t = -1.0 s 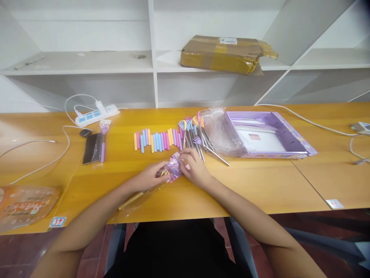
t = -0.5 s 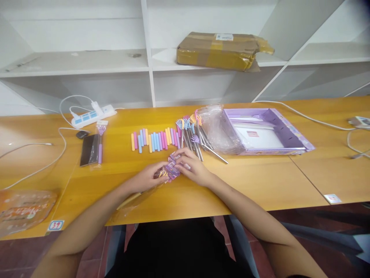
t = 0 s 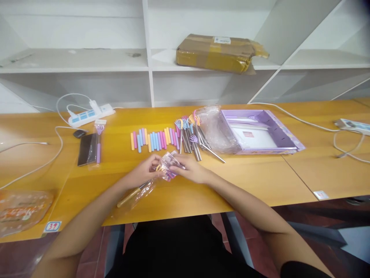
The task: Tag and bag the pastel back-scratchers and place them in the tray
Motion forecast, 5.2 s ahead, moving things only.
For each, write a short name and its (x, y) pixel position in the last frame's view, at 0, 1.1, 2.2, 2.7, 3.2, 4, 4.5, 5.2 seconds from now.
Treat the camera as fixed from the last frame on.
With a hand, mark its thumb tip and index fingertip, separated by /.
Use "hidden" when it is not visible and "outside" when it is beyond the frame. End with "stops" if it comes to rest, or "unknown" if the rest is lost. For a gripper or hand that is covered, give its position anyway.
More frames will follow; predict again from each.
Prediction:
yellow hand-shaped back-scratcher: (143, 185) (169, 163) (185, 194) (187, 197) (190, 194) (204, 199) (199, 205) (206, 151)
yellow handle grip: (127, 199) (150, 175) (157, 179) (157, 176) (158, 175) (156, 174) (148, 170) (130, 143)
clear plastic sleeve: (147, 188) (211, 121) (216, 120) stops
left hand: (165, 171)/(163, 162) (165, 170)/(165, 178) (165, 174)/(161, 182) (167, 169)/(160, 179) (167, 168)/(161, 178) (165, 167)/(160, 176) (153, 159)/(149, 167) (130, 146)/(123, 134)
right hand: (176, 167)/(177, 167) (211, 109)/(220, 107) (171, 185)/(183, 195) (174, 188)/(184, 198) (168, 180)/(178, 192) (169, 178)/(178, 192) (173, 182)/(182, 198) (202, 145)/(206, 143)

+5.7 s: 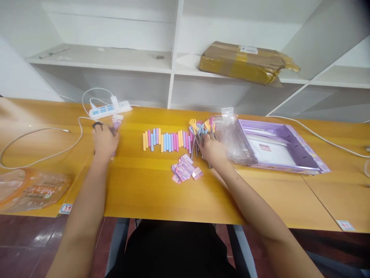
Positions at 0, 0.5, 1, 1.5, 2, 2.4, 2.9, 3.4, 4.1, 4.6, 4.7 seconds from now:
purple hand-shaped back-scratcher: (114, 130) (116, 130) (129, 131) (170, 180) (167, 177) (167, 177) (163, 173) (178, 172) (182, 166) (184, 158) (191, 165)
purple handle grip: (112, 152) (121, 163) (132, 178) (147, 197) (142, 192) (140, 192) (140, 189) (156, 183) (158, 181) (167, 168) (167, 172)
clear plastic sleeve: (115, 127) (117, 127) (131, 126) (165, 182) (163, 180) (163, 180) (162, 174) (211, 151) (228, 130) (231, 126) (231, 126)
left hand: (117, 133)/(112, 128) (117, 136)/(111, 129) (131, 137)/(132, 135) (179, 177)/(183, 174) (176, 175)/(182, 170) (176, 174)/(181, 171) (174, 172)/(170, 177) (171, 186)/(170, 185) (176, 174)/(178, 180) (178, 168)/(181, 168) (178, 172)/(182, 170)
right hand: (202, 142)/(204, 140) (206, 148)/(204, 149) (207, 151)/(204, 152) (184, 168)/(185, 158) (195, 159)/(196, 159) (198, 156)/(196, 159) (185, 169)/(185, 165) (235, 143)/(223, 141) (238, 118)/(236, 119) (225, 134)/(223, 134) (203, 159)/(205, 162)

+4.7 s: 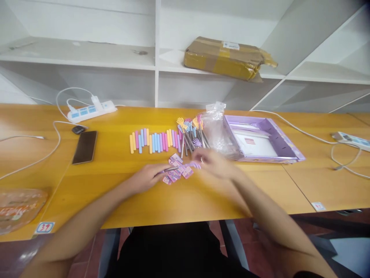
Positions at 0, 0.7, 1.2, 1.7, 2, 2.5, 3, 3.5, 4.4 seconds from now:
purple hand-shaped back-scratcher: (179, 167) (186, 196) (200, 201) (235, 144) (196, 139) (194, 137) (194, 137) (194, 137) (196, 146)
purple handle grip: (156, 175) (159, 180) (140, 161) (125, 146) (129, 142) (129, 144) (129, 144) (128, 144) (146, 153)
left hand: (167, 175)/(171, 172) (165, 177)/(161, 183) (139, 154)/(137, 160) (126, 142)/(118, 132) (132, 145)/(129, 135) (124, 140)/(125, 135) (124, 142)/(126, 138) (130, 140)/(127, 144) (145, 154)/(148, 151)
right hand: (192, 160)/(194, 162) (171, 182)/(180, 197) (194, 192)/(199, 208) (223, 141)/(237, 152) (194, 137)/(196, 139) (197, 146)/(195, 147) (189, 153)/(187, 155) (193, 147)/(190, 144) (198, 143)/(196, 140)

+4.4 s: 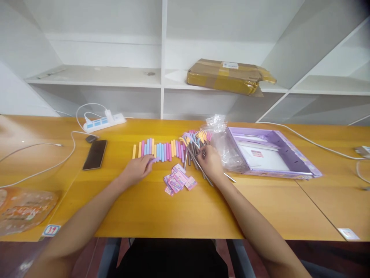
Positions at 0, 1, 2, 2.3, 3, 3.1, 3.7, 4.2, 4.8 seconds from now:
purple hand-shaped back-scratcher: (199, 157) (195, 162) (189, 157) (187, 166) (184, 174) (183, 174) (185, 179) (182, 172) (174, 194)
purple handle grip: (150, 162) (162, 171) (157, 163) (157, 168) (161, 175) (161, 175) (167, 181) (164, 173) (142, 194)
left hand: (150, 162)/(153, 160) (161, 174)/(167, 169) (156, 167)/(162, 162) (157, 170)/(163, 166) (164, 176)/(165, 173) (165, 177)/(166, 174) (172, 183)/(173, 179) (170, 173)/(169, 174) (162, 192)/(161, 193)
right hand: (201, 154)/(200, 150) (199, 155)/(193, 161) (213, 149)/(205, 153) (204, 153)/(200, 158) (192, 162)/(189, 171) (191, 163)/(188, 172) (189, 167)/(186, 176) (184, 169)/(184, 165) (185, 190)/(181, 190)

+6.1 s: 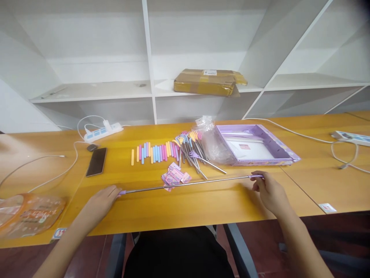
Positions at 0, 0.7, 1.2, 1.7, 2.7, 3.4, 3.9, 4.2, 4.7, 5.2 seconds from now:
purple hand-shaped back-scratcher: (190, 184) (175, 189) (173, 192) (177, 177) (186, 186) (189, 181) (180, 193) (180, 193) (180, 193) (191, 182)
purple handle grip: (117, 194) (155, 192) (155, 195) (126, 184) (113, 190) (148, 191) (163, 197) (163, 197) (162, 198) (121, 190)
left hand: (119, 195)/(120, 197) (158, 194)/(159, 192) (161, 195)/(156, 199) (132, 184)/(127, 189) (116, 192)/(114, 193) (145, 193)/(150, 188) (166, 198)/(166, 198) (166, 198)/(166, 199) (164, 198)/(162, 199) (119, 190)/(122, 188)
right hand: (256, 177)/(253, 175) (187, 190)/(182, 188) (182, 191)/(181, 192) (220, 175)/(215, 175) (258, 186)/(253, 180) (227, 179)/(221, 175) (194, 191)/(187, 188) (195, 193)/(186, 189) (194, 192)/(189, 191) (259, 179)/(253, 173)

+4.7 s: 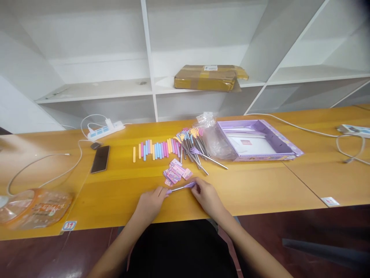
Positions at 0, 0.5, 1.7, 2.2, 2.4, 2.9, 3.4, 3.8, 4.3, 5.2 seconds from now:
purple hand-shaped back-scratcher: (182, 188) (192, 176) (202, 173) (177, 179) (176, 170) (172, 154) (168, 150) (176, 154) (185, 150) (174, 160)
purple handle grip: (164, 193) (124, 185) (128, 183) (160, 186) (157, 177) (157, 163) (156, 161) (165, 170) (174, 167) (189, 166)
clear plastic sleeve: (210, 133) (210, 133) (210, 133) (210, 133) (210, 133) (212, 131) (220, 113) (159, 167) (161, 164) (142, 155)
left hand: (166, 193)/(164, 194) (122, 185)/(125, 183) (130, 184)/(132, 183) (162, 188)/(166, 183) (159, 178)/(161, 177) (161, 163)/(162, 163) (159, 162)/(165, 162) (172, 172)/(172, 173) (173, 176)/(172, 180) (148, 153)/(147, 155)
right hand: (195, 187)/(190, 186) (259, 173)/(253, 168) (253, 170)/(259, 166) (186, 189)/(186, 171) (191, 175)/(185, 163) (210, 139)/(217, 134) (216, 133)/(214, 131) (174, 169)/(173, 172) (179, 157)/(178, 160) (180, 165)/(176, 165)

